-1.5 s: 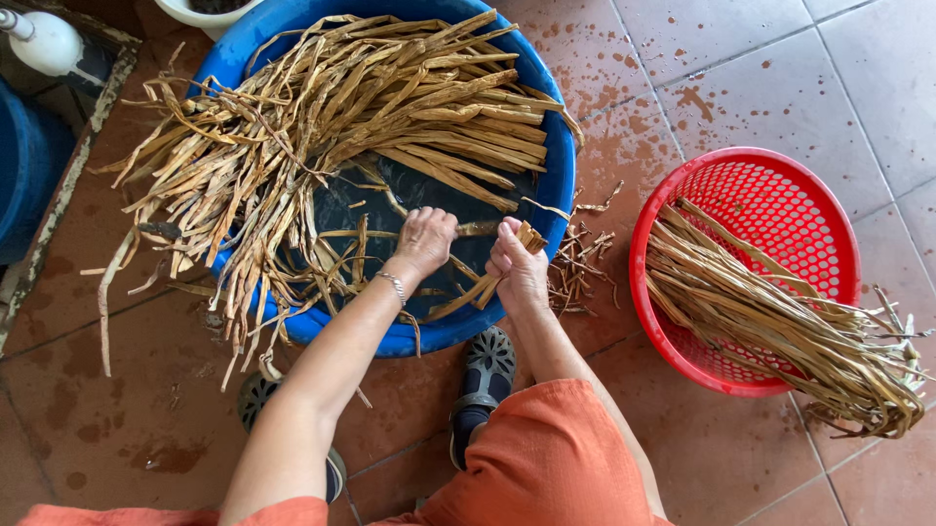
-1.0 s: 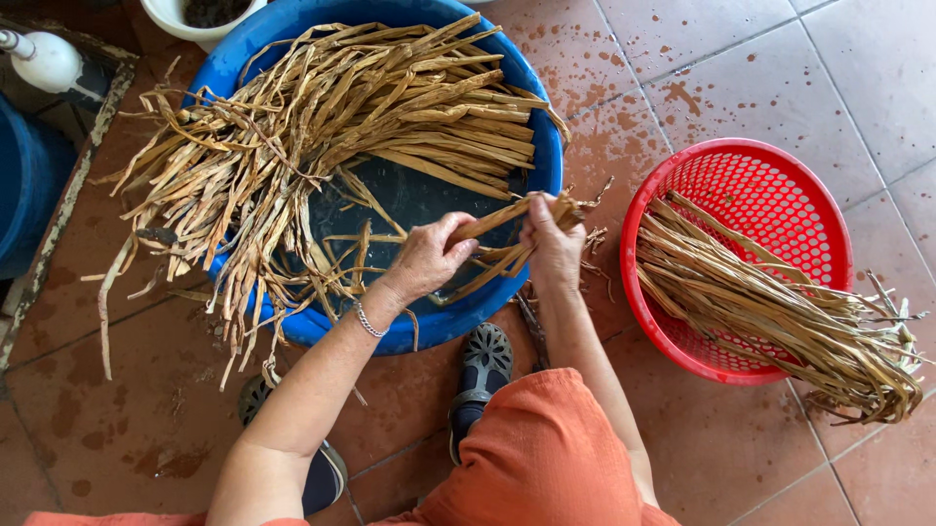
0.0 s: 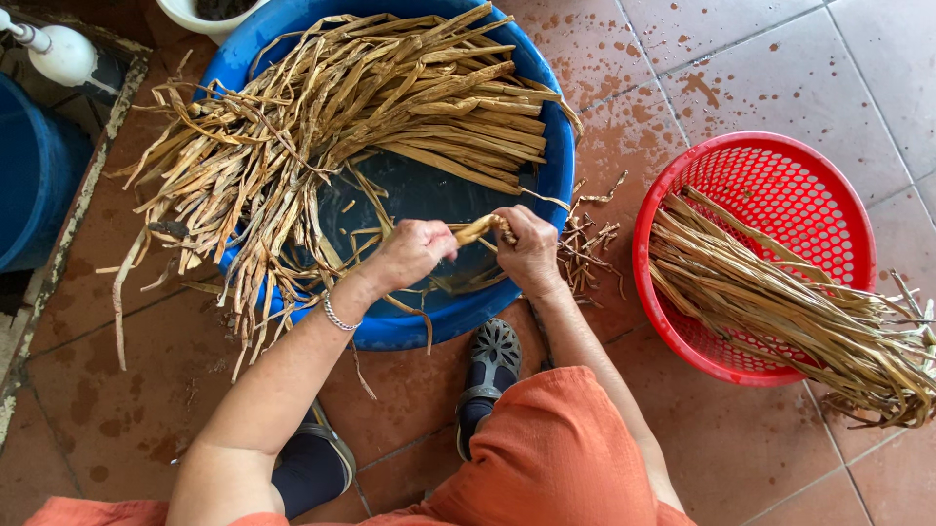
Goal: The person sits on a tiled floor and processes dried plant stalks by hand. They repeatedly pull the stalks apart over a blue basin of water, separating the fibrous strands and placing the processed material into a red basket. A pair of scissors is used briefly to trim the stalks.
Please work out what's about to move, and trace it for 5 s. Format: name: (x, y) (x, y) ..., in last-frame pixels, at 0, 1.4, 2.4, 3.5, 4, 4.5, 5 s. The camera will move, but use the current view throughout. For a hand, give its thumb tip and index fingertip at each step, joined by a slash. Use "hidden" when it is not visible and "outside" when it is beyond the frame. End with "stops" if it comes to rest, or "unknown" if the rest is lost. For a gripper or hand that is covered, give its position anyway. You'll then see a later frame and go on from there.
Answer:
left hand: (449, 241)/(447, 252) (462, 238)/(455, 238) (448, 212)/(453, 204) (436, 241)/(442, 221) (446, 235)/(442, 235) (446, 228)/(441, 231) (464, 258)/(466, 220)
right hand: (494, 219)/(495, 213) (473, 244)/(475, 232) (504, 207)/(497, 201) (475, 235)/(468, 221) (481, 231)/(481, 226) (479, 233)/(477, 224) (482, 236)/(480, 234)

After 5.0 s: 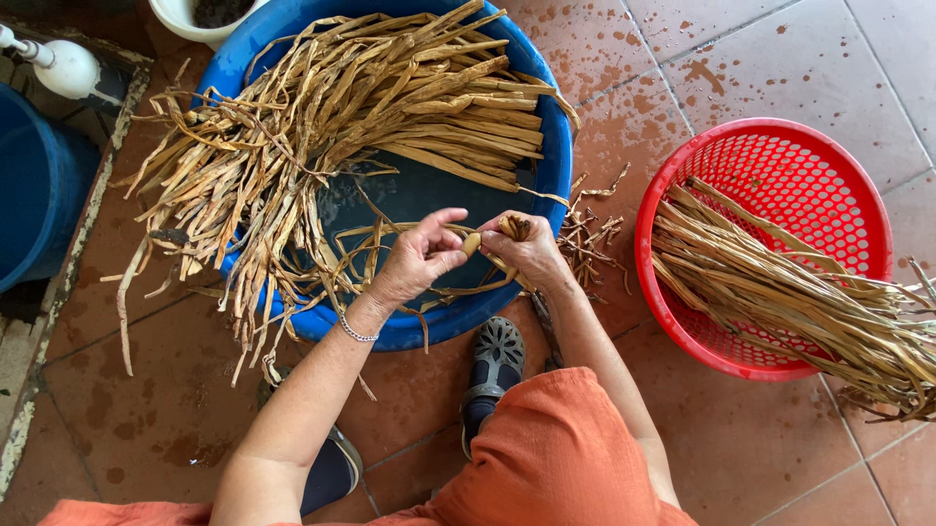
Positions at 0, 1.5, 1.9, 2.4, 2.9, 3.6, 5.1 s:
small bunch of dried plant stalks: (475, 244) (486, 239) (505, 232) (495, 218) (509, 208) (551, 193) (513, 217)
left hand: (466, 257)/(466, 218) (449, 256)/(456, 238) (442, 232)/(438, 201) (539, 213)/(529, 219) (520, 245)/(512, 252) (438, 311)/(430, 316) (472, 224)/(471, 214)
right hand: (483, 234)/(481, 232) (531, 177)/(510, 177) (575, 167)/(559, 170) (581, 151)/(566, 161) (636, 116)/(619, 124) (756, 121)/(741, 119) (596, 186)/(586, 200)

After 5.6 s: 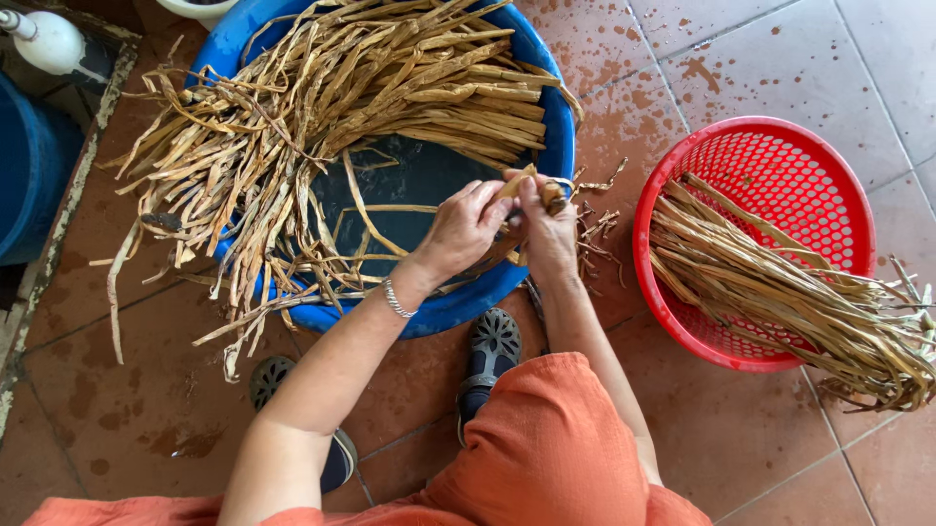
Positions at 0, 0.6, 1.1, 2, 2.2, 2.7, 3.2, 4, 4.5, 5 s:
small bunch of dried plant stalks: (497, 219) (505, 216) (518, 211) (544, 192) (527, 193) (429, 249) (469, 227) (471, 215) (477, 221) (479, 218)
left hand: (506, 203)/(506, 190) (541, 227)/(531, 229) (525, 255)/(517, 260) (425, 307)/(418, 312) (377, 245)/(389, 206) (405, 128)/(394, 106) (428, 250)/(425, 243) (465, 181)/(468, 179) (474, 198)/(475, 203) (472, 226)/(475, 243)
right hand: (527, 178)/(512, 174) (606, 154)/(593, 160) (638, 148)/(626, 147) (720, 132)/(710, 133) (672, 126)/(657, 133) (448, 213)/(443, 217) (501, 169)/(505, 168) (456, 212)/(459, 202) (481, 180)/(477, 182) (503, 161)/(497, 169)

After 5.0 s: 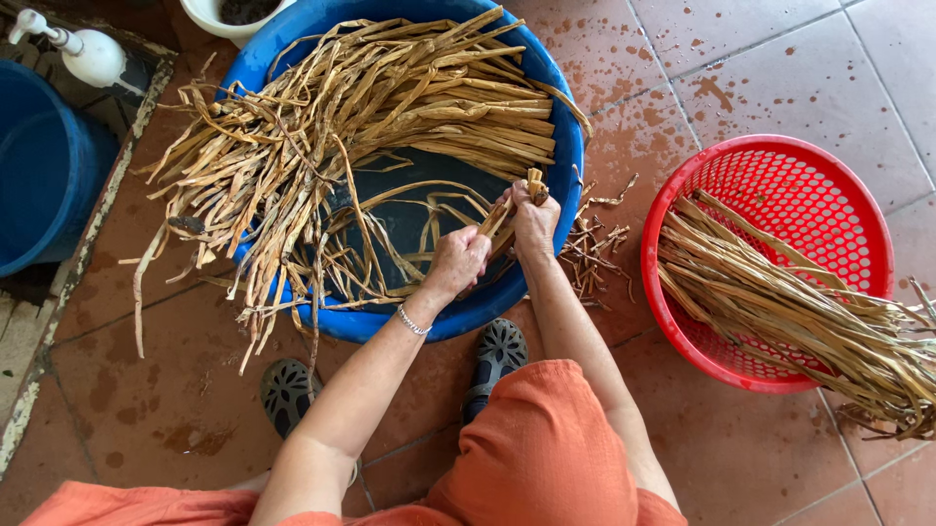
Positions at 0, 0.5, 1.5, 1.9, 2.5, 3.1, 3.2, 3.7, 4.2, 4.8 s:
small bunch of dried plant stalks: (490, 231) (514, 207) (478, 229) (505, 208) (514, 201) (511, 212) (514, 208) (550, 203) (471, 229) (470, 257)
left hand: (483, 238)/(485, 255) (411, 283)/(408, 294) (471, 214)/(479, 218) (498, 211)/(502, 232) (494, 235)/(491, 245) (451, 285)/(441, 293) (438, 287)/(429, 295) (411, 282)/(411, 288) (444, 268)/(432, 196) (420, 188)/(405, 200)
right hand: (515, 175)/(509, 183) (627, 122)/(611, 132) (476, 197)/(465, 205) (525, 158)/(518, 167) (565, 121)/(561, 130) (620, 108)/(616, 118) (628, 104)/(625, 110) (734, 105)/(730, 112) (488, 183)/(487, 181) (477, 211)/(473, 201)

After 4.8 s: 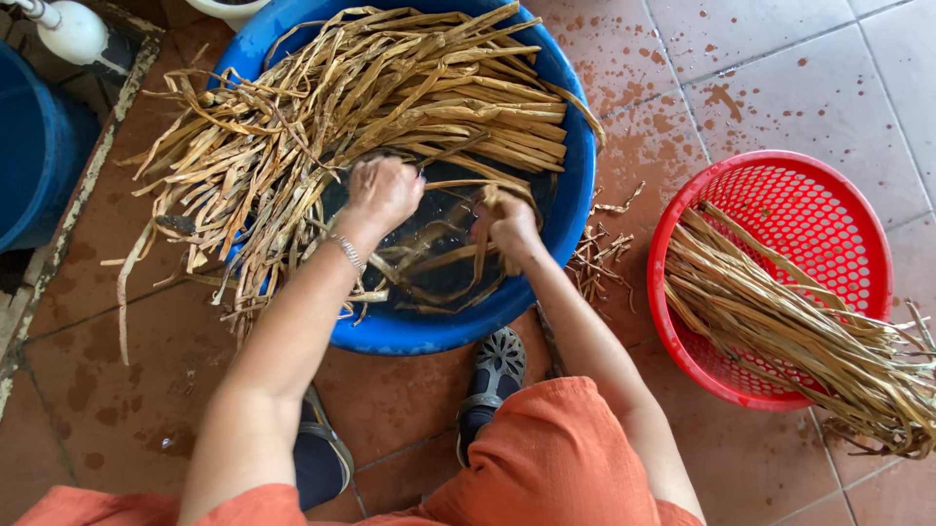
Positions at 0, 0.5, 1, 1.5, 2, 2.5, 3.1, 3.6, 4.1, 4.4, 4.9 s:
small bunch of dried plant stalks: (468, 256) (496, 238) (494, 217) (526, 224) (475, 239) (448, 291) (480, 240) (510, 255) (504, 238) (507, 232) (539, 217)
left hand: (419, 183)/(403, 194) (478, 193)/(478, 195) (518, 201)/(517, 203) (473, 286)/(462, 294) (357, 284)/(370, 276) (430, 211)/(435, 210) (433, 227)/(435, 227) (503, 213)/(506, 192) (558, 210)/(550, 206) (580, 234)/(568, 234) (520, 263)/(511, 271)
right hand: (477, 209)/(473, 198) (515, 180)/(507, 180) (535, 174)/(526, 178) (656, 165)/(643, 167) (540, 185)/(533, 188) (444, 251)/(442, 261) (515, 167)/(516, 175) (538, 206)/(540, 216) (578, 185)/(561, 188) (644, 185)/(632, 194) (677, 162)/(663, 166)

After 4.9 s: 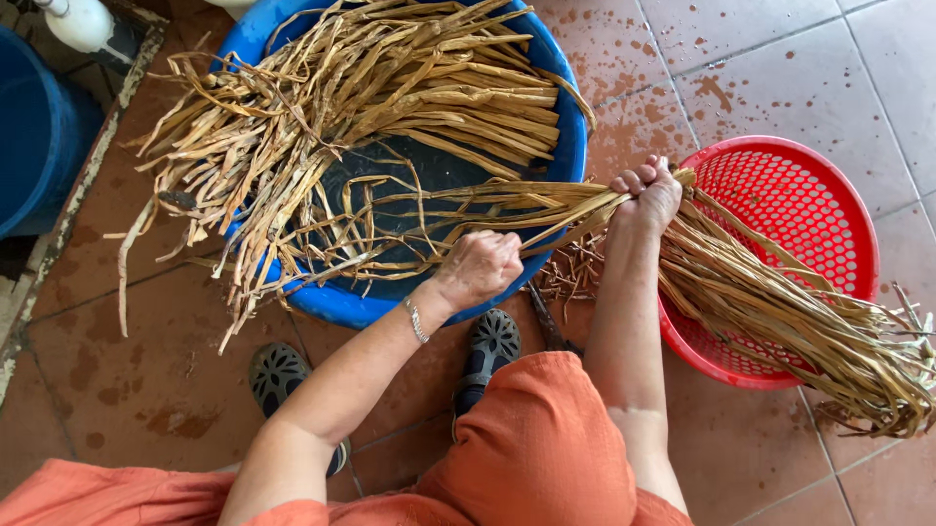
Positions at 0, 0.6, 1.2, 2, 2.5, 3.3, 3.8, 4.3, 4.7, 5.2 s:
small bunch of dried plant stalks: (534, 207) (530, 205) (487, 228) (473, 244) (467, 230) (464, 234) (462, 234) (463, 240) stops
left hand: (515, 250)/(507, 258) (432, 280)/(426, 284) (337, 232)/(342, 234) (445, 178)/(439, 176) (430, 156)/(438, 145) (429, 192)/(426, 186) (433, 199)/(434, 204) (448, 232)/(441, 235) (463, 246)/(473, 217) (470, 228)/(464, 222)
right hand: (669, 154)/(656, 158) (688, 152)/(677, 152) (588, 156)/(577, 165) (515, 200)/(511, 170) (486, 229)/(476, 199) (481, 223)/(480, 220) (471, 224)/(474, 210) (476, 223)/(482, 221) (475, 231)/(480, 228) (470, 227)/(474, 228)

